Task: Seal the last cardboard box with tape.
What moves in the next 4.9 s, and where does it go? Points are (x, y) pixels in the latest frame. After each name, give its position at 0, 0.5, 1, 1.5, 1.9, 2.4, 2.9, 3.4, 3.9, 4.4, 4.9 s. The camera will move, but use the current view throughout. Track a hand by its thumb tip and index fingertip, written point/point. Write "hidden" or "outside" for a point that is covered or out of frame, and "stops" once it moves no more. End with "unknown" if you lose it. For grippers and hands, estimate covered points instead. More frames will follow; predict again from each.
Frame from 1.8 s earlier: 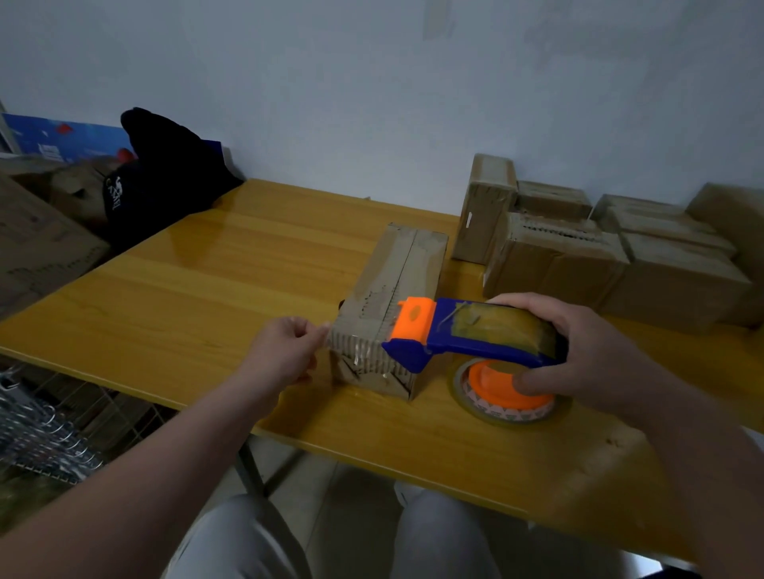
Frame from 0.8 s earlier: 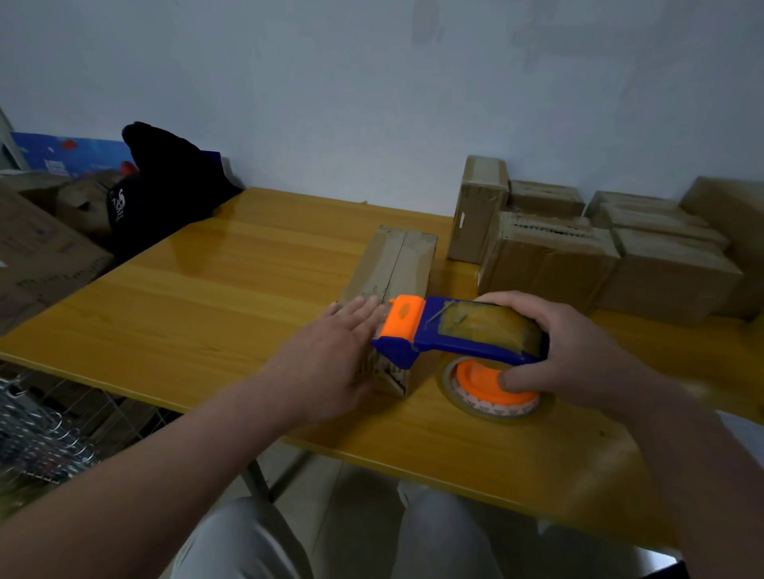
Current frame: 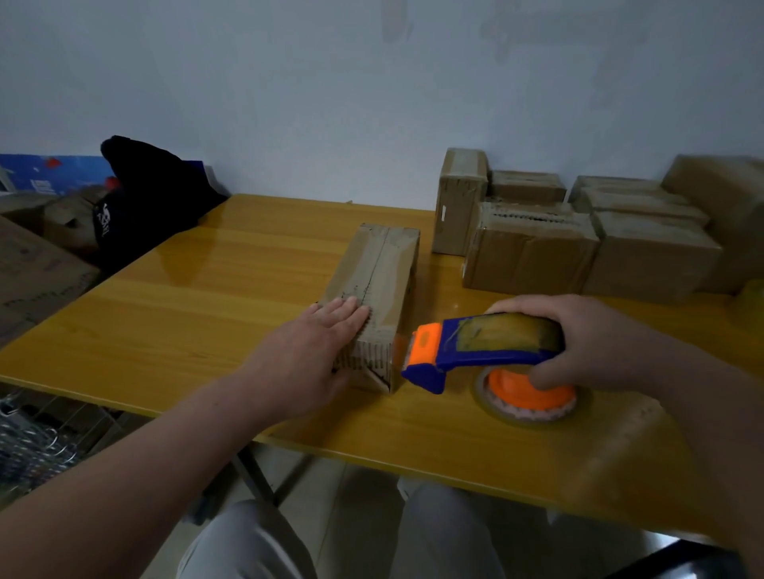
long narrow cardboard box: (372, 303) (373, 305) (373, 305) (372, 286) (368, 257) (354, 313) (355, 322) (361, 324) (363, 323) (378, 222) (363, 294)
orange and blue tape dispenser with tape roll: (504, 361) (492, 367) (501, 386) (499, 338) (490, 347) stops
left hand: (360, 362)/(377, 289) (353, 346)/(375, 286) (350, 346)/(374, 286) (344, 258)/(352, 259) (341, 132)/(355, 142) (363, 136)/(360, 122) (390, 154)/(411, 183) (383, 161)/(404, 194) (378, 169)/(396, 176) (331, 179)/(321, 110) (314, 267)/(313, 214)
right hand: (518, 384)/(476, 322) (491, 363)/(460, 328) (492, 373)/(478, 353) (502, 340)/(496, 290) (416, 309)/(456, 197) (350, 258)/(414, 150) (414, 183)/(400, 167) (390, 172)/(398, 191) (389, 110)/(391, 179) (389, 98)/(364, 134) (355, 228)/(341, 217)

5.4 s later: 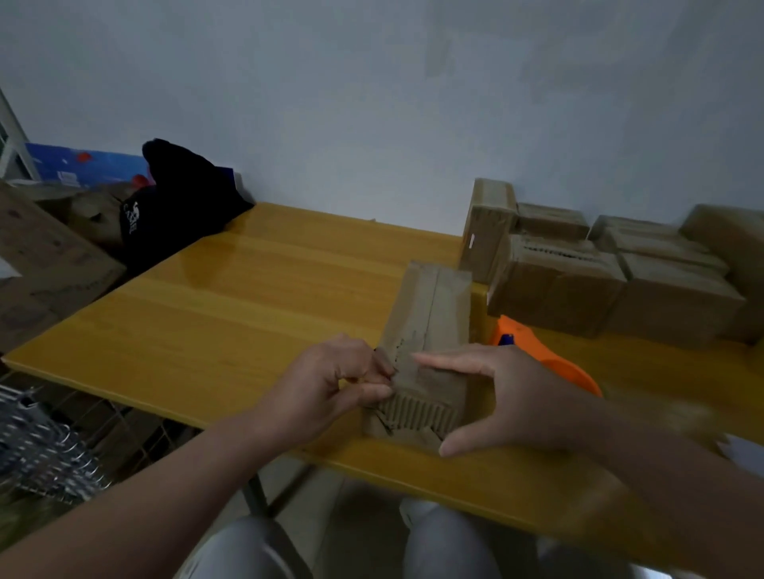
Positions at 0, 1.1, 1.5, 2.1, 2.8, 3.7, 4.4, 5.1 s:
long narrow cardboard box: (424, 349) (422, 345) (425, 344) (425, 348) (432, 353) (410, 362) (412, 324) (403, 332)
orange and blue tape dispenser with tape roll: (543, 358) (543, 358) (543, 358) (543, 358) (528, 375) (532, 362) (530, 330) (491, 347)
left hand: (391, 389)/(382, 391) (360, 320)/(394, 342) (360, 311)/(394, 340) (368, 319)/(396, 342) (484, 358)/(424, 300) (357, 328)/(436, 294) (385, 359)/(433, 326) (383, 308)/(384, 319)
right hand: (432, 454)/(404, 356) (396, 459)/(360, 371) (393, 456)/(350, 373) (417, 473)/(380, 380) (506, 387)/(520, 347) (522, 366)/(548, 331) (541, 361)/(542, 294) (515, 387)/(486, 296)

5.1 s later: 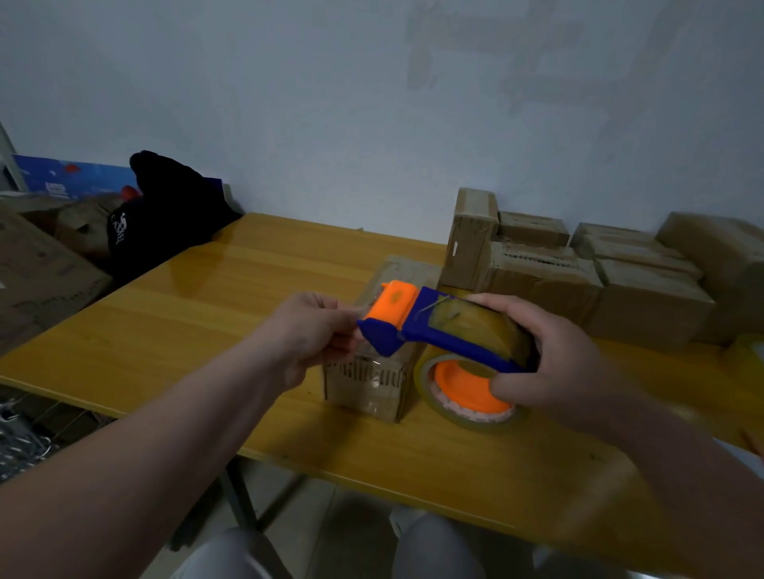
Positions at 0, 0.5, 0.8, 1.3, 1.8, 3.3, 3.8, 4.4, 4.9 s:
long narrow cardboard box: (380, 346) (380, 346) (380, 346) (380, 346) (380, 335) (399, 336) (396, 338) (395, 280) (405, 329)
orange and blue tape dispenser with tape roll: (460, 350) (487, 381) (479, 380) (474, 390) (473, 392) (498, 427) (512, 417) (505, 389) (575, 394)
left hand: (363, 315)/(362, 325) (318, 327)/(310, 350) (315, 330)/(307, 354) (318, 341)/(315, 364) (328, 349)/(321, 319) (375, 365)/(406, 320) (374, 363)/(402, 324) (378, 205)/(391, 209) (417, 182)/(430, 187)
right hand: (487, 389)/(459, 301) (494, 410)/(470, 333) (484, 413)/(463, 330) (487, 426)/(465, 337) (486, 428)/(465, 337) (498, 426)/(466, 376) (491, 407)/(491, 364) (498, 408)/(486, 345) (378, 318)/(473, 186)

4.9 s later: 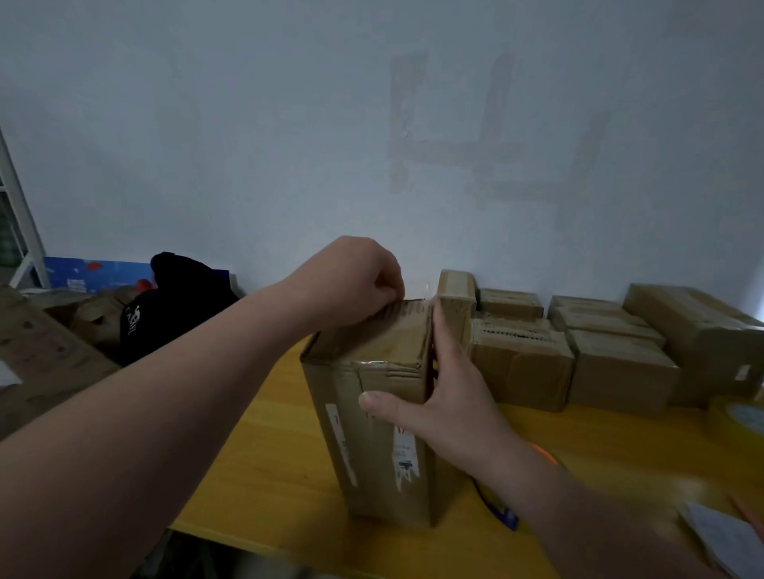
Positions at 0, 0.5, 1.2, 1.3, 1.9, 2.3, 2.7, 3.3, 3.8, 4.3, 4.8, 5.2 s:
long narrow cardboard box: (380, 412) (381, 428) (398, 438) (398, 437) (394, 436) (390, 436) (391, 437) (375, 442) (377, 444) (374, 433) (380, 430) (379, 439)
left hand: (391, 286)/(402, 288) (389, 310)/(403, 310) (413, 328)/(429, 325) (413, 329)/(429, 324) (413, 331)/(422, 328) (409, 333)/(375, 284) (403, 329)/(402, 294) (388, 316)/(389, 319) (379, 298)/(376, 312) (358, 319)/(383, 321) (347, 319)/(378, 326) (343, 324)/(373, 330)
right hand: (359, 403)/(434, 289) (386, 385)/(443, 298) (448, 318)/(463, 294) (437, 326)/(440, 327) (439, 294)/(454, 308) (384, 405)/(405, 330) (378, 414)/(403, 337) (374, 424)/(387, 342) (384, 401)/(381, 340) (411, 349)/(435, 262) (421, 403)/(374, 308) (426, 430)/(365, 301)

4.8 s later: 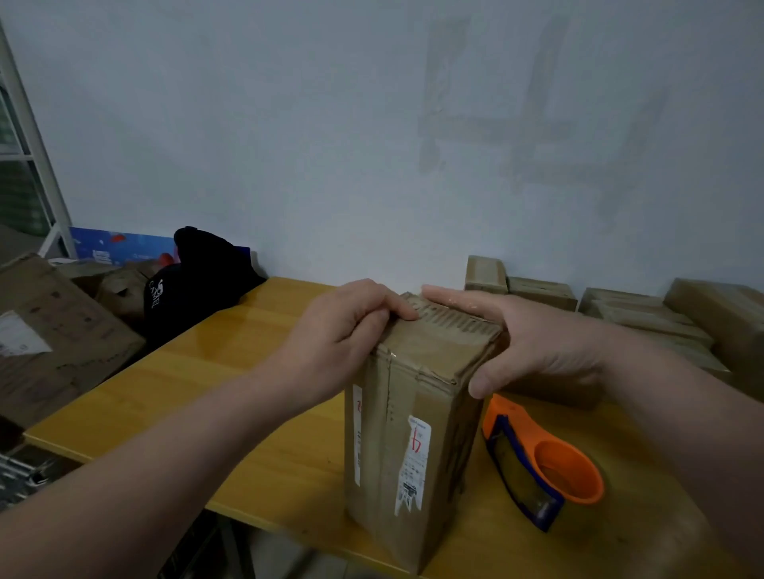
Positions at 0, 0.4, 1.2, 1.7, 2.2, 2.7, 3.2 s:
long narrow cardboard box: (414, 424) (412, 433) (419, 436) (414, 423) (379, 319) (425, 315) (434, 318)
left hand: (387, 306)/(418, 314) (381, 311)/(413, 318) (380, 314)/(413, 320) (396, 299)/(403, 262) (350, 279)/(370, 323) (411, 312)/(407, 321) (420, 312)/(409, 316)
right hand: (468, 402)/(413, 294) (465, 427)/(402, 287) (480, 438)/(438, 309) (419, 394)/(446, 276) (412, 355)/(378, 289) (476, 324)/(477, 295) (498, 337)/(494, 322)

